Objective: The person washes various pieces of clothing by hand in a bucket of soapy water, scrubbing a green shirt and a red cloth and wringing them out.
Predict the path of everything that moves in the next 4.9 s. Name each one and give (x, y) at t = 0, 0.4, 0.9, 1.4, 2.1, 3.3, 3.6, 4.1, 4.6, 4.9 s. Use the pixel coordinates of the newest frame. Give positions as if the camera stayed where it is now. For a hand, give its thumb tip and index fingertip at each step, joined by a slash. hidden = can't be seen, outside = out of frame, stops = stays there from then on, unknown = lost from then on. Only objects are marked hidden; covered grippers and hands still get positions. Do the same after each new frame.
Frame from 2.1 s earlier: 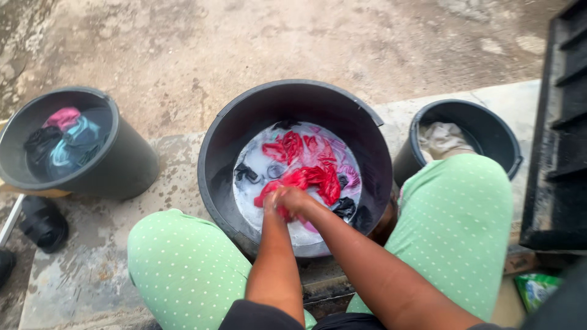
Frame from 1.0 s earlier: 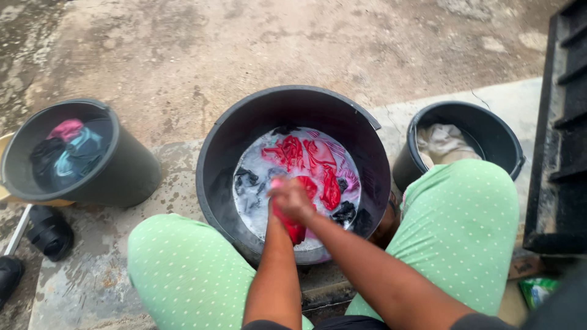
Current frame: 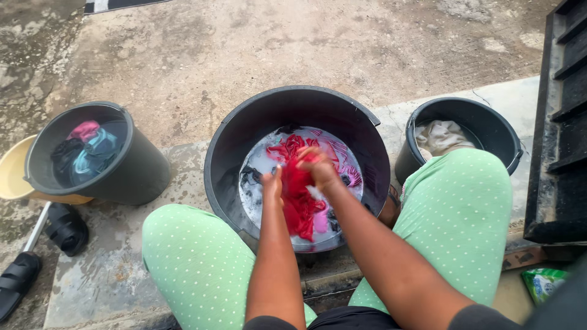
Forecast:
red cloth: (297, 192) (296, 198) (305, 202) (304, 189) (312, 204) (300, 179) (301, 162) (297, 198) (292, 191) (294, 206)
right hand: (299, 169)/(300, 159) (298, 179)/(297, 175) (300, 173)/(300, 169) (294, 172)/(297, 167) (299, 180)/(301, 176) (301, 149)/(300, 145) (310, 142)/(314, 129) (311, 210)/(304, 197) (297, 175)/(296, 170) (287, 197)/(287, 190)

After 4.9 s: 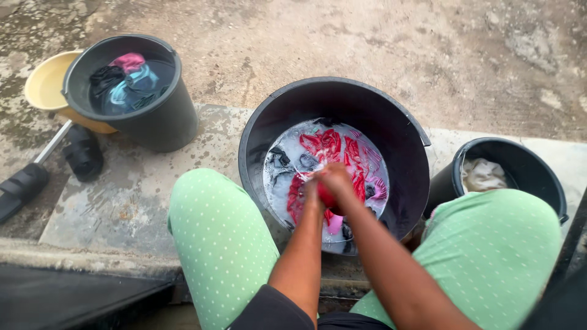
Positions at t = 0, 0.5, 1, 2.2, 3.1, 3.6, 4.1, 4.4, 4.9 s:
red cloth: (316, 194) (318, 199) (334, 193) (336, 190) (339, 193) (339, 181) (325, 160) (314, 161) (314, 161)
left hand: (318, 173)/(325, 172) (314, 169)/(323, 171) (326, 165)/(333, 167) (331, 160)/(343, 165) (321, 165)/(332, 172) (333, 151)/(335, 161) (309, 148)/(304, 146) (310, 157)/(304, 154) (324, 168)/(322, 171)
right hand: (313, 184)/(315, 177) (308, 194)/(307, 190) (314, 184)/(317, 182) (350, 147)/(348, 158) (315, 189)/(313, 182) (350, 150)/(356, 153) (348, 160)/(354, 162) (327, 196)/(326, 183) (334, 172)/(332, 164)

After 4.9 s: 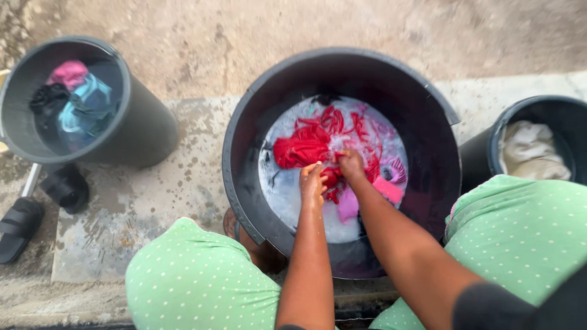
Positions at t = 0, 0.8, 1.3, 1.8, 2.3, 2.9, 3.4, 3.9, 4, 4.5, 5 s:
red cloth: (307, 154) (315, 178) (311, 188) (323, 173) (321, 196) (317, 196) (329, 182) (315, 166) (317, 166) (322, 175) (321, 196)
left hand: (320, 163)/(319, 164) (304, 170)/(315, 168) (298, 151)/(311, 158) (294, 139)/(295, 135) (302, 160)/(300, 159) (311, 163)/(323, 169) (311, 154)/(321, 152) (298, 161)/(296, 159) (308, 162)/(306, 160) (317, 157)/(331, 165) (313, 167)/(323, 166)
right hand: (333, 163)/(329, 153) (294, 187)/(305, 178) (298, 182)/(308, 170) (317, 162)/(317, 134) (324, 186)/(320, 173) (304, 203)/(312, 188) (319, 156)/(326, 152) (334, 179)/(325, 160) (335, 182)/(327, 162) (313, 190)/(316, 184) (301, 208)/(300, 203)

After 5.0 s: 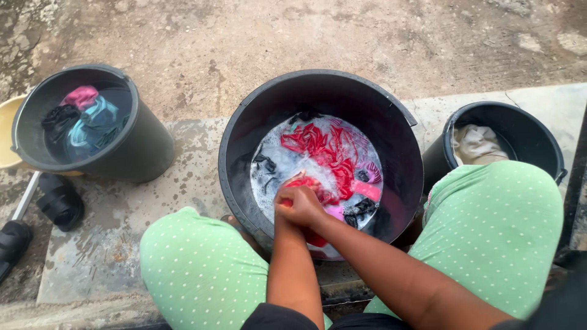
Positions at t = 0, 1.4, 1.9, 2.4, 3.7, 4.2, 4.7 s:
red cloth: (305, 194) (313, 200) (322, 140) (326, 158) (346, 167) (329, 176) (347, 180)
left hand: (297, 170)/(306, 170) (309, 184)/(298, 177) (288, 147)/(289, 144) (317, 158)/(314, 142) (325, 177)/(339, 152) (349, 185)/(328, 170) (324, 181)/(365, 170)
right hand: (287, 202)/(286, 199) (309, 168)/(311, 163) (352, 114)/(346, 109) (327, 148)/(318, 146) (348, 131)/(330, 122) (313, 160)/(314, 139) (352, 150)/(323, 152)

